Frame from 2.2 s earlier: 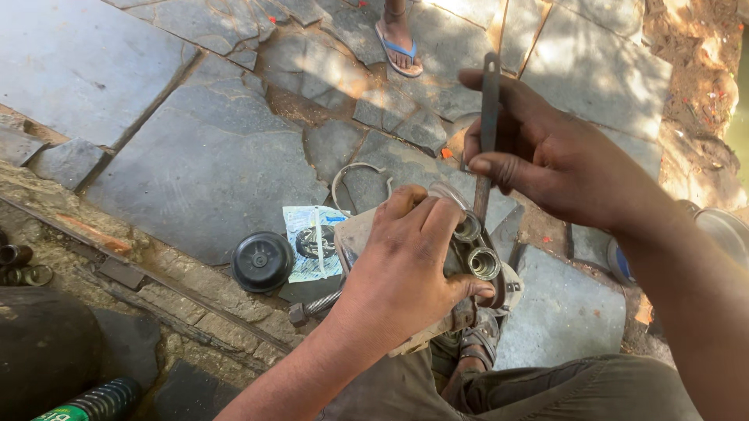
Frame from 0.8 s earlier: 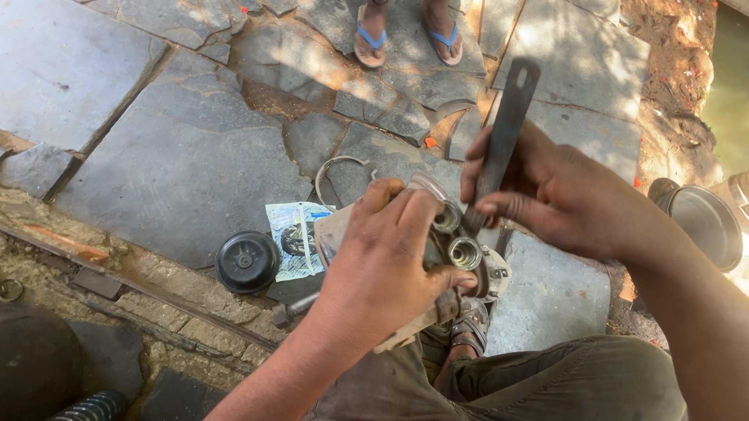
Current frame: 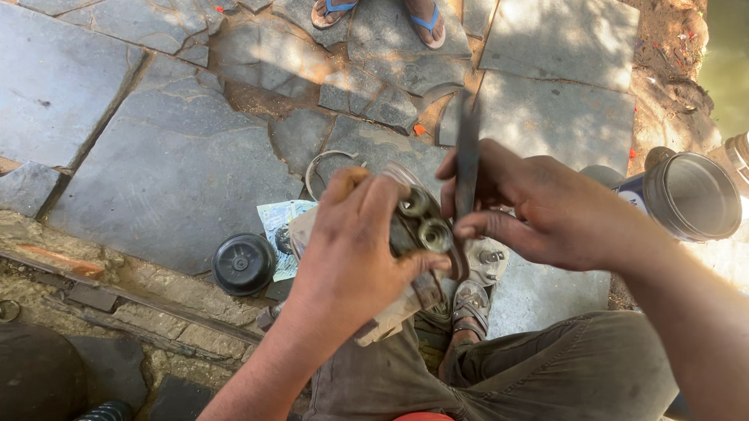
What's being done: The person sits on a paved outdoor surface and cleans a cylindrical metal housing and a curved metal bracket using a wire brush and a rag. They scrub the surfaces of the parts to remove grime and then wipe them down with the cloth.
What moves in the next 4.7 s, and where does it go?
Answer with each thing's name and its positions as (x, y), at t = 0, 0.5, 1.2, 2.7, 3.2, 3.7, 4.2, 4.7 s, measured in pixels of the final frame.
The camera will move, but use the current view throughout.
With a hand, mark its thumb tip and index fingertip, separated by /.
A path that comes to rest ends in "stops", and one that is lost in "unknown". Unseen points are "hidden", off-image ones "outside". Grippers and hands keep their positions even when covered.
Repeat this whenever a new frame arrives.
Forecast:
cylindrical metal housing: (384, 257) (380, 238) (386, 239) (414, 264) (399, 248) (394, 253) (384, 273) (402, 247)
flat metal scraper blade: (467, 170) (503, 226) (540, 256) hidden hidden hidden hidden hidden
olive green rag: (433, 329) (433, 329) (433, 329) (433, 329) (424, 297) (437, 309) (684, 266) (692, 412)
left hand: (447, 269)/(402, 200) (417, 213)/(368, 145) (418, 221)/(367, 154) (455, 279)/(412, 203) (431, 238)/(395, 152) (432, 233)/(393, 140) (411, 195)/(408, 130) (440, 207)/(397, 136)
right hand: (463, 226)/(453, 172) (487, 254)/(472, 234) (498, 266)/(503, 246) (449, 286)/(447, 282) (425, 302)/(422, 293) (425, 298)/(415, 276) (438, 269)/(444, 236) (484, 303)/(491, 273)

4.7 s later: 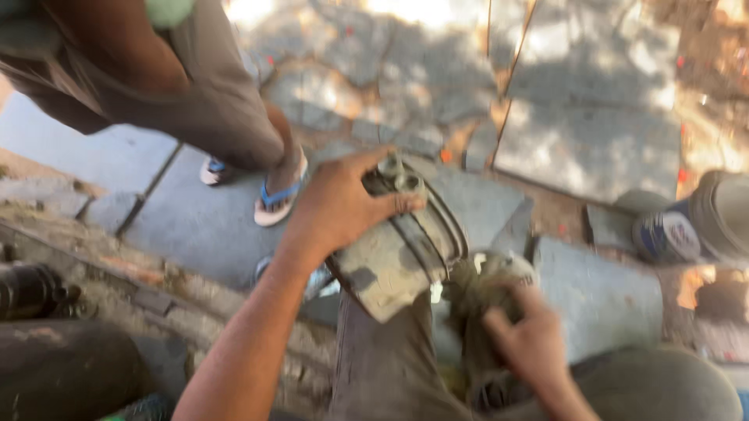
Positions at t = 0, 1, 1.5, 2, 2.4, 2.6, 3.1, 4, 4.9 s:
cylindrical metal housing: (394, 246) (405, 260) (414, 264) (425, 260) (429, 257) (378, 273) (387, 285) (394, 300) (391, 300)
olive green rag: (482, 298) (534, 191) (556, 222) (511, 279) (690, 168) (467, 198) (358, 174) (450, 243) hidden
left hand: (423, 208)/(390, 150) (434, 226)/(414, 160) (450, 239)/(414, 168) (461, 254)/(426, 178) (466, 302)/(449, 233) (462, 338)/(465, 315) (465, 346)/(462, 341) (458, 366)/(457, 365) (486, 384)/(474, 351)
right hand: (490, 308)/(497, 279) (466, 261)/(462, 236) (468, 253)/(477, 226) (456, 275)/(461, 258) (553, 221)/(575, 196) (468, 273)/(447, 264) (376, 190)/(393, 215) (469, 274)/(466, 271) (432, 295)/(410, 295)

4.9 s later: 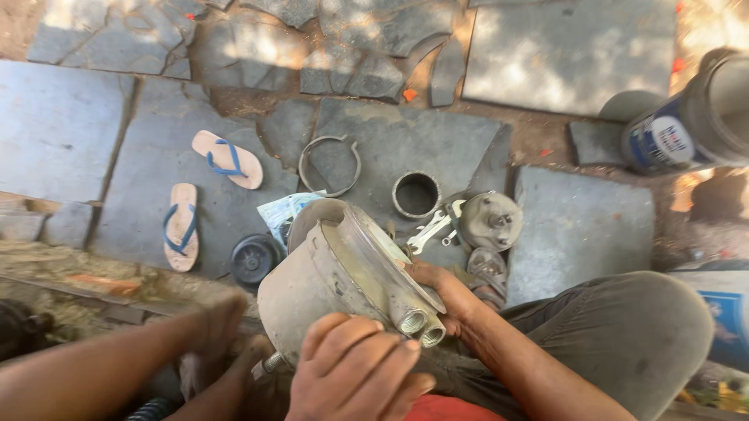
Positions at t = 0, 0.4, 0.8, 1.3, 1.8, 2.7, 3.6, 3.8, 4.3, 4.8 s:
cylindrical metal housing: (345, 287) (387, 293) (425, 274) (410, 235) (458, 170) (499, 130) (373, 124) (364, 105) (423, 27) (379, 109)
olive green rag: hidden hidden hidden (419, 302) (443, 268) (453, 250) (432, 263) (410, 264) (419, 256) (440, 280)
left hand: (430, 375)/(413, 344) (300, 335)/(286, 297) (355, 328)/(355, 322) (229, 242)/(267, 260) (375, 131)/(403, 164) (442, 153)/(440, 145) (298, 102)/(322, 130) (308, 100)/(324, 127) (419, 80)/(412, 109) (325, 157)/(305, 146)
right hand: (402, 265)/(383, 266) (421, 258)/(405, 259) (429, 234)/(401, 238) (440, 224)/(403, 234) (459, 220)/(436, 232) (420, 277)/(428, 267) (396, 299)/(401, 280) (395, 303)/(393, 275) (389, 291)/(395, 277) (459, 226)/(464, 218)

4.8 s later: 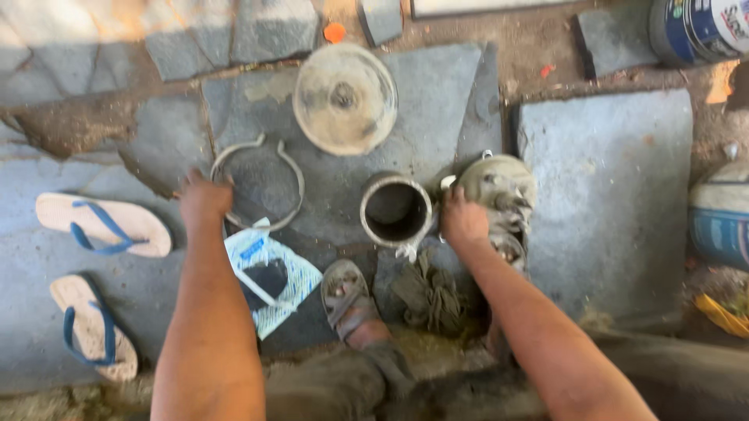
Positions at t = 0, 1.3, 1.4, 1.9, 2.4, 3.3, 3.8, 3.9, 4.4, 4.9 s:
flat metal scraper blade: hidden (519, 304) (552, 326) outside outside outside outside outside outside outside
curved metal clamp ring: (258, 185) (282, 279) (341, 376) outside outside outside outside outside outside outside
left hand: (230, 174)/(192, 166) (294, 214)/(279, 229) (313, 307)/(300, 303) outside outside outside outside outside outside outside
right hand: (449, 210)/(451, 195) (505, 280)/(501, 266) (579, 298)/(561, 292) outside outside outside outside outside outside outside

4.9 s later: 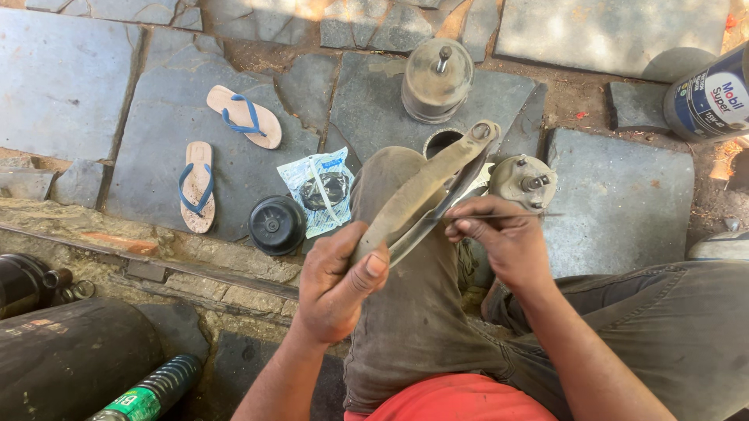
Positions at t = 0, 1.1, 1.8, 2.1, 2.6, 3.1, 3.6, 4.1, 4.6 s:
flat metal scraper blade: (497, 215) (496, 232) (434, 318) (445, 323) (490, 251) (460, 274) (458, 286) (481, 256) (483, 269)
curved metal clamp ring: (427, 196) (431, 201) (430, 211) (435, 211) (429, 212) (420, 206) (422, 211) (409, 206) (421, 209)
left hand: (377, 259)/(376, 273) (379, 266)/(380, 280) (394, 274)/(386, 286) (394, 276)/(386, 286) (373, 277)/(368, 287) (354, 266)/(359, 277) (356, 274)/(360, 282) (345, 272)/(356, 282) (365, 279)/(367, 291)
right hand: (459, 229)/(451, 223) (460, 220)/(458, 219) (440, 268)/(424, 254) (443, 243)/(448, 246) (453, 247)/(448, 240) (429, 269)/(423, 262) (427, 275)/(420, 266) (437, 258)/(433, 248) (447, 258)/(438, 248)

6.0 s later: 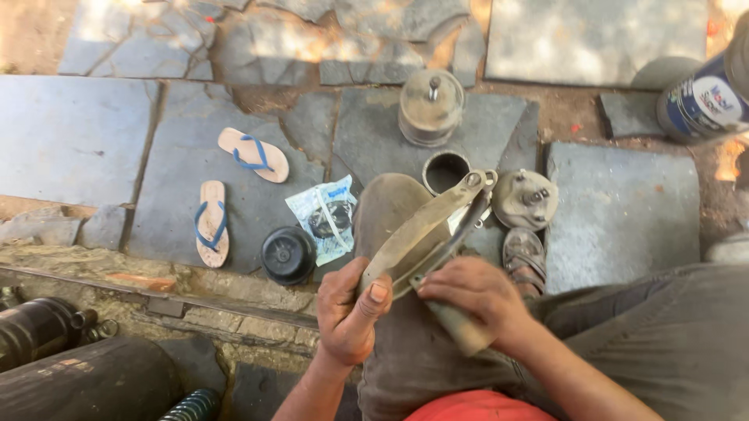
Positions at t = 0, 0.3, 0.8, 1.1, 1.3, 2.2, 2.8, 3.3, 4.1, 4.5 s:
flat metal scraper blade: (451, 316) (457, 290) (479, 275) (464, 286) (488, 259) (466, 281) (486, 261) (480, 293) (461, 338) (508, 200)
curved metal clamp ring: (427, 236) (428, 234) (432, 235) (428, 241) (422, 231) (400, 233) (426, 240) (406, 230) (418, 225) (418, 218)
left hand: (381, 281)/(380, 296) (384, 281)/(381, 296) (395, 290)/(382, 304) (386, 289)/(376, 300) (368, 293)/(371, 300) (340, 288)/(352, 298) (372, 287)/(381, 299) (366, 281)/(375, 292) (383, 246)/(388, 265) (388, 225)/(396, 241)
right hand: (456, 299)/(435, 282) (454, 277)/(437, 271) (457, 272)/(441, 272) (443, 282)/(435, 273) (455, 264)/(448, 264) (432, 279)/(427, 271) (448, 274)/(449, 263) (445, 267)/(431, 263) (462, 318)/(436, 299) (488, 217)/(478, 208)

